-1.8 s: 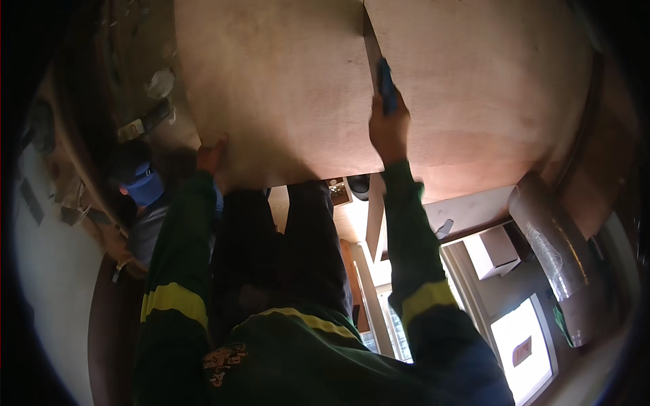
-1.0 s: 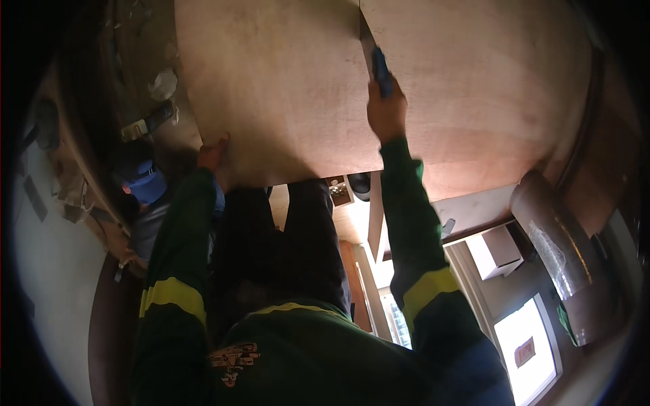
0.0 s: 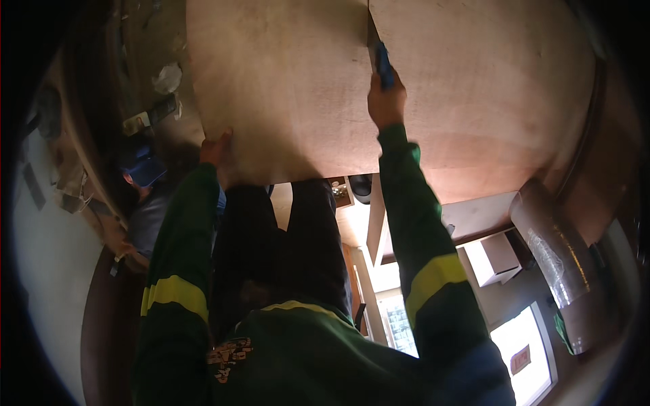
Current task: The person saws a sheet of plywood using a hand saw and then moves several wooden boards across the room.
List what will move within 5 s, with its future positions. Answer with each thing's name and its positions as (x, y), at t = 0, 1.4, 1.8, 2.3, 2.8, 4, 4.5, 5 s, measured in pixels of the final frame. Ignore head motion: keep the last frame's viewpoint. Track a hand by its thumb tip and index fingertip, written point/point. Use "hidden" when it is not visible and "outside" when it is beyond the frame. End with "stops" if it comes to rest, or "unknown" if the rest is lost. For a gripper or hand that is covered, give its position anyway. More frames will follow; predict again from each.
hand saw with blue handle: (379, 53) (373, 58) (388, 125) (393, 131) (391, 131) (389, 108) (383, 108) (375, 100)
large plywood sheet: (361, 91) (374, 24) (385, 20) (393, 51) (382, 56) (367, 46) (360, 51) (355, 53)
left hand: (225, 135)/(216, 142) (234, 133)/(225, 136) (238, 132)/(224, 139) (223, 161)/(229, 172) (227, 155)/(214, 159) (195, 44)/(209, 46) outside (192, 2)/(207, 7)
right hand: (368, 84)/(376, 76) (369, 78)/(378, 69) (389, 166)/(395, 151) (398, 169)/(405, 158) (394, 164)/(401, 152) (390, 150)/(398, 140) (380, 141)/(394, 135) (375, 136)/(382, 131)

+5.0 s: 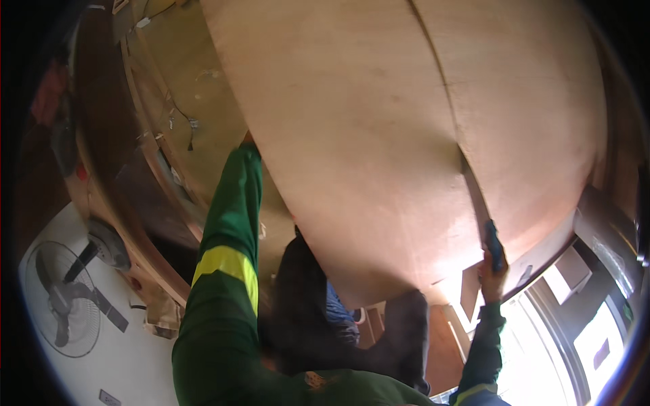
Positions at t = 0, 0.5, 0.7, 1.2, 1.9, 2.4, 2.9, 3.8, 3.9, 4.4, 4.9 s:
hand saw with blue handle: (483, 215) (508, 221) (501, 270) (478, 216) (498, 242) hidden hidden hidden hidden hidden hidden
large plywood sheet: (427, 132) (454, 136) (445, 142) (472, 81) (472, 81) (472, 81) (472, 81) (472, 81) (472, 81) hidden hidden
left hand: (259, 113)/(274, 114) (342, 265)/(341, 256) (343, 262)/(338, 259) (300, 264)/(276, 249) (238, 331)/(231, 315) (174, 271)/(175, 265) (112, 135)/(118, 138) unknown
right hand: (487, 250)/(490, 239) (504, 240)/(509, 223) (504, 298)/(511, 283) (481, 264)/(492, 250) (422, 189)/(443, 163) (350, 195)/(362, 191) unknown

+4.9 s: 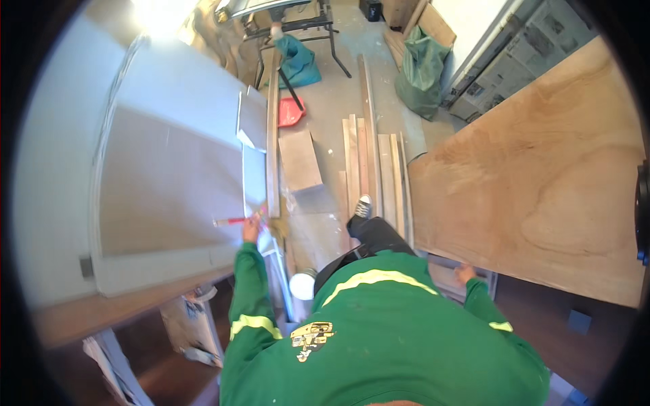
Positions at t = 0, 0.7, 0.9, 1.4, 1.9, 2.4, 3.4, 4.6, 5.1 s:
left hand: (257, 215)/(257, 214) (300, 183)/(303, 190) (291, 113)/(291, 122) outside outside outside outside outside outside
right hand: (454, 268)/(459, 262) (400, 88)/(404, 83) (397, 79)/(401, 73) (410, 38)/(414, 36) outside outside outside outside outside

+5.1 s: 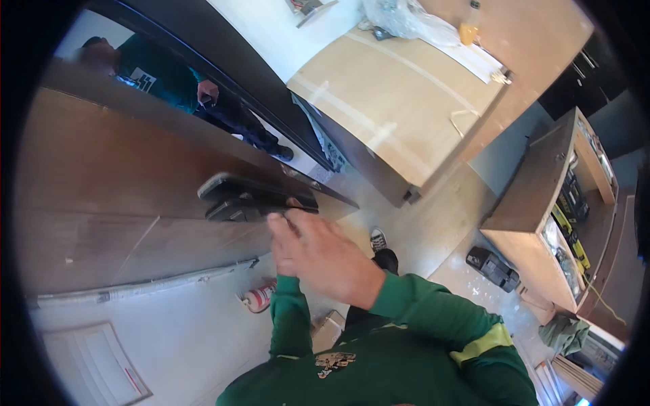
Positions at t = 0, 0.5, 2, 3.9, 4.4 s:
dark brown door: (152, 193) (419, 347) hidden hidden hidden
left hand: (281, 220)/(296, 221) (368, 269)/(362, 270) (561, 319)/(559, 311) unknown
right hand: (291, 259)/(277, 217) (487, 357)/(503, 342) outside outside outside

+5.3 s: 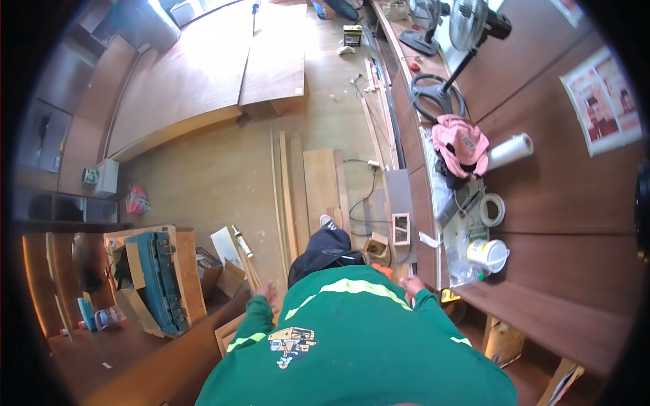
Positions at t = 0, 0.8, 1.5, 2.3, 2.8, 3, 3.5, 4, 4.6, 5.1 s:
large plywood sheet: (218, 71) (218, 71) (218, 71) (218, 71) (218, 71) (218, 71) (218, 71) (218, 71) (218, 71) (261, 55)
left hand: (274, 279)/(277, 282) (288, 59)/(286, 56) (316, 135)/(322, 134) (264, 58)/(267, 63) (327, 43)/(331, 45) (337, 44)/(340, 47) (333, 19)/(334, 23) (323, 16)/(328, 21) (300, 21)/(302, 25) (297, 28)/(295, 31)
right hand: (403, 279)/(406, 280) (400, 168)/(403, 173) (363, 31)/(364, 34) outside outside outside outside/(263, 5) (266, 8)/(256, 14) (260, 15)/(255, 20) (261, 7)/(258, 12)

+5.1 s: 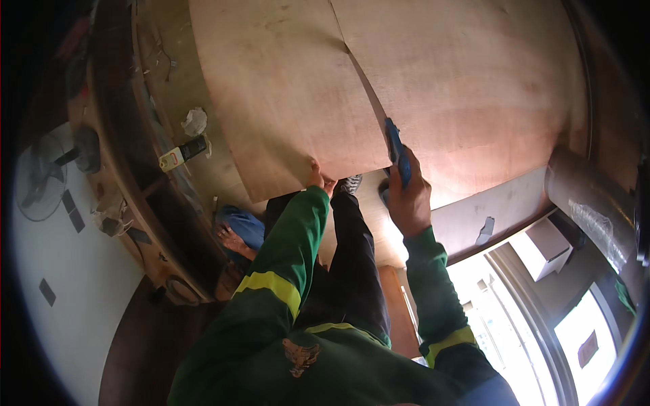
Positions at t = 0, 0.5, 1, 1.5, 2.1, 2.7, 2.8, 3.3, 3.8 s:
hand saw with blue handle: (382, 118) (382, 118) (380, 109) (364, 90) (381, 114) (391, 126) (385, 114) (392, 130) (393, 140)
right hand: (395, 161)/(403, 142) (397, 161)/(405, 141) (393, 146)/(401, 127) (383, 122)/(391, 105) (392, 152)/(399, 132) (403, 168)/(411, 148) (399, 154)/(406, 133) (406, 168)/(413, 148) (408, 180)/(416, 158)

